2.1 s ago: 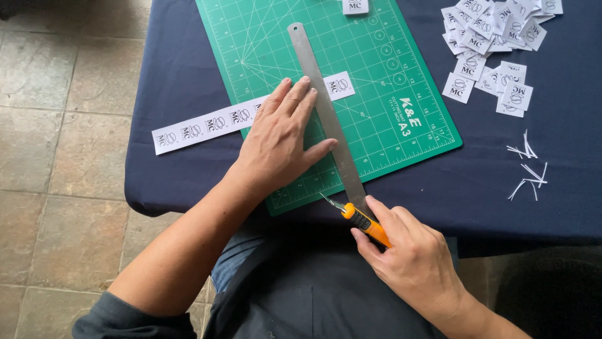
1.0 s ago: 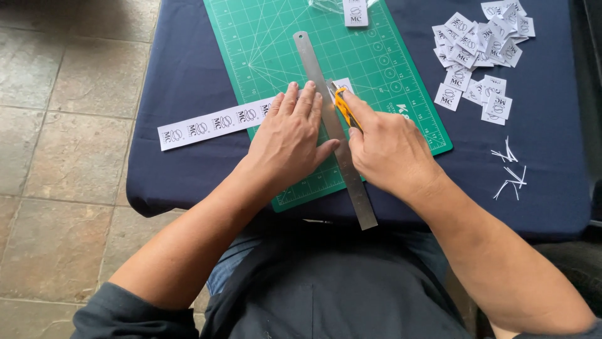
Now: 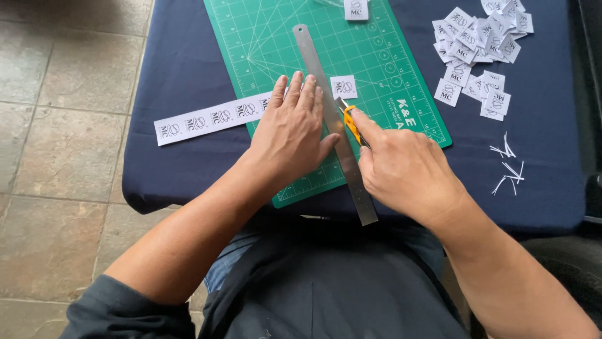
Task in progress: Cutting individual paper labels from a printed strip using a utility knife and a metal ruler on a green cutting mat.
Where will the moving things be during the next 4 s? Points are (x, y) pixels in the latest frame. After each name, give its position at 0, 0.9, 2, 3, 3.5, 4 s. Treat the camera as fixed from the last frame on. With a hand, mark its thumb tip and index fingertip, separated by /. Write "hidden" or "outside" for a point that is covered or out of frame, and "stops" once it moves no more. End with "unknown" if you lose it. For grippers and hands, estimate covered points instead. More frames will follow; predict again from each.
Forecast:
orange utility knife: (354, 125) (346, 210) (347, 213) (336, 106) (329, 109) (335, 125)
metal ruler: (335, 124) (311, 126) (319, 120) (319, 127) stops
printed paper label strip: (243, 111) (252, 112) (257, 110) (251, 112) stops
left hand: (341, 139)/(318, 91) (317, 144)/(294, 92) (324, 141)/(305, 90) (324, 144)/(295, 72) (323, 141)/(306, 92) (328, 142)/(306, 88)
right hand: (367, 152)/(353, 115) (347, 222)/(352, 192) (345, 221)/(355, 189) (345, 127)/(338, 92) (338, 131)/(332, 94) (348, 151)/(339, 115)

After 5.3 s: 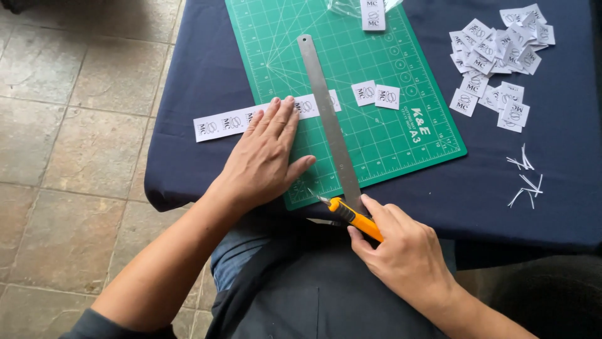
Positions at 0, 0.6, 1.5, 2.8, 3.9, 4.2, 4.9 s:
orange utility knife: (354, 218) (355, 219) (354, 219) (354, 218) (370, 132) (344, 113) (339, 120)
printed paper label strip: (267, 115) (280, 109) (281, 108) (283, 108) (275, 111) stops
left hand: (314, 159)/(299, 109) (333, 142)/(320, 93) (331, 143)/(316, 94) (331, 144)/(317, 80) (331, 143)/(320, 98) (331, 145)/(312, 111) (331, 144)/(313, 105)
right hand: (356, 228)/(363, 196) (354, 227)/(363, 197) (350, 228)/(360, 196) (350, 228)/(360, 195) (374, 161)/(376, 110) (351, 137)/(344, 95) (351, 146)/(341, 106)

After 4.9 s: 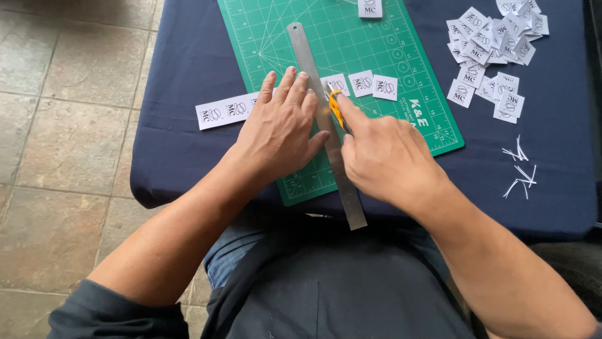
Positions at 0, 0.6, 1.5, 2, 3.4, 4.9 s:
orange utility knife: (338, 111) (420, 132) (353, 217) (363, 210) (362, 214) (360, 105)
metal ruler: (326, 125) (329, 127) (323, 122) (334, 117) (334, 115) (334, 120)
printed paper label strip: (271, 102) (271, 102) (263, 105) (299, 90) (301, 91) (295, 92)
left hand: (328, 136)/(309, 95) (347, 131)/(334, 76) (288, 156)/(271, 101) (334, 130)/(310, 80) (340, 131)/(315, 55) (340, 130)/(322, 78)
right hand: (351, 139)/(339, 96) (421, 160)/(428, 108) (343, 233)/(360, 194) (362, 218)/(368, 189) (363, 220)/(373, 189) (365, 130)/(361, 85)

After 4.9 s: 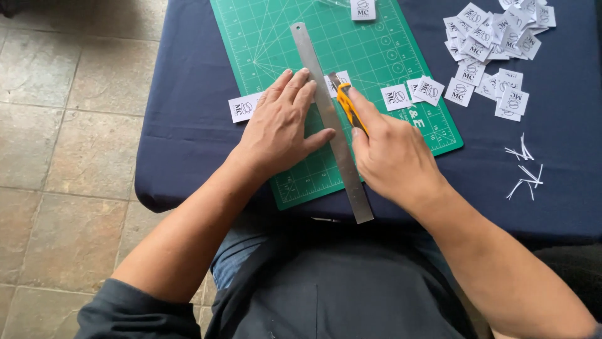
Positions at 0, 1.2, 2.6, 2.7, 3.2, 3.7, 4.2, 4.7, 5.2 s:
orange utility knife: (351, 107) (335, 101) (356, 212) (356, 206) (357, 200) (354, 204) stops
metal ruler: (331, 122) (330, 121) (328, 118) (327, 115) (323, 114) stops
printed paper label strip: (290, 97) (290, 97) (276, 101) (279, 99) (294, 100) stops
left hand: (334, 133)/(315, 83) (336, 132)/(314, 81) (293, 141)/(276, 96) (303, 148)/(284, 96) (328, 138)/(308, 90) (325, 135)/(309, 88) (324, 137)/(308, 84) (324, 136)/(300, 66) (323, 137)/(299, 68)
right hand: (357, 132)/(351, 87) (349, 126)/(337, 87) (359, 225)/(368, 194) (360, 222)/(366, 191) (355, 222)/(358, 195) (351, 222)/(358, 194) stops

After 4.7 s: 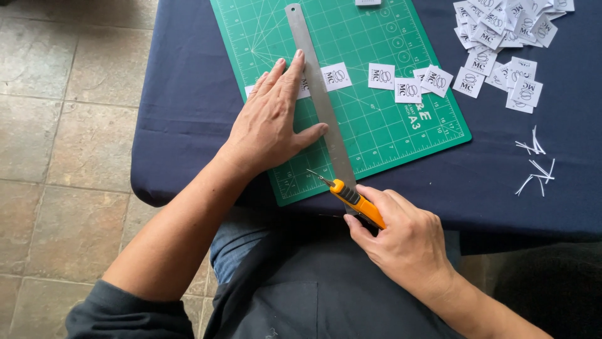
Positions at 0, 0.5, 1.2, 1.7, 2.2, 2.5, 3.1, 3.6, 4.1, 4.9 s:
orange utility knife: (354, 201) (354, 201) (354, 200) (354, 200) (370, 180) (351, 107) (336, 99) (336, 111) (346, 121) (402, 174)
left hand: (326, 129)/(300, 55) (325, 131)/(299, 57) (325, 129)/(301, 58) (324, 129)/(305, 64) (327, 129)/(310, 74) (327, 128)/(310, 74) (325, 130)/(307, 80) (328, 127)/(310, 72) (329, 126)/(311, 72) (327, 121)/(323, 81)
right hand: (351, 214)/(360, 188) (352, 215)/(359, 190) (352, 216)/(359, 190) (352, 216)/(359, 189) (366, 202)/(373, 170) (358, 131)/(350, 85) (345, 124)/(332, 83) (350, 139)/(338, 95) (361, 147)/(348, 104) (395, 197)/(411, 171)

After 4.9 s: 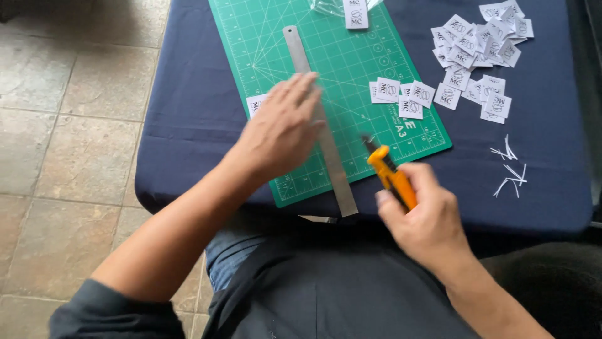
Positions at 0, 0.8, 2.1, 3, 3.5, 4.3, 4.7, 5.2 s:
orange utility knife: (390, 175) (346, 196) (343, 200) (342, 199) (342, 199) (325, 102) (322, 101) (320, 110)
printed paper label strip: (283, 100) (301, 92) stops
left hand: (321, 128)/(318, 91) (313, 131)/(299, 92) (314, 129)/(293, 63) (314, 129)/(293, 63) (314, 129)/(293, 64) (312, 130)/(296, 93) stops
right hand: (385, 196)/(399, 172) (344, 213)/(349, 190) (336, 214)/(346, 189) (337, 215)/(347, 189) (336, 215)/(346, 189) (332, 120)/(324, 91) (329, 119)/(322, 90) (329, 130)/(323, 100)

